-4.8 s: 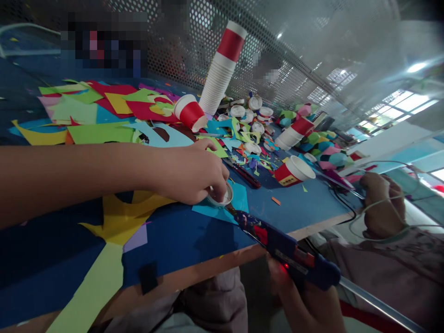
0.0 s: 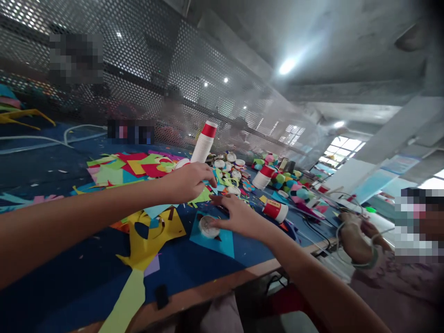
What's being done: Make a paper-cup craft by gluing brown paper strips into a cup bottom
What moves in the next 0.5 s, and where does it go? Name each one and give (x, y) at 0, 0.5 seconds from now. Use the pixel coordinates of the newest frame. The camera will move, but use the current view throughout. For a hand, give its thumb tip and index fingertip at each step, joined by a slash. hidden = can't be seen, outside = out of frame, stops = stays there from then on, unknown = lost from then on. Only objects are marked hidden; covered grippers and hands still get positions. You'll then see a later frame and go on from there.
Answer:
left hand: (200, 182)/(214, 189) (195, 170)/(207, 177)
right hand: (209, 222)/(209, 202) (312, 129)/(306, 128)

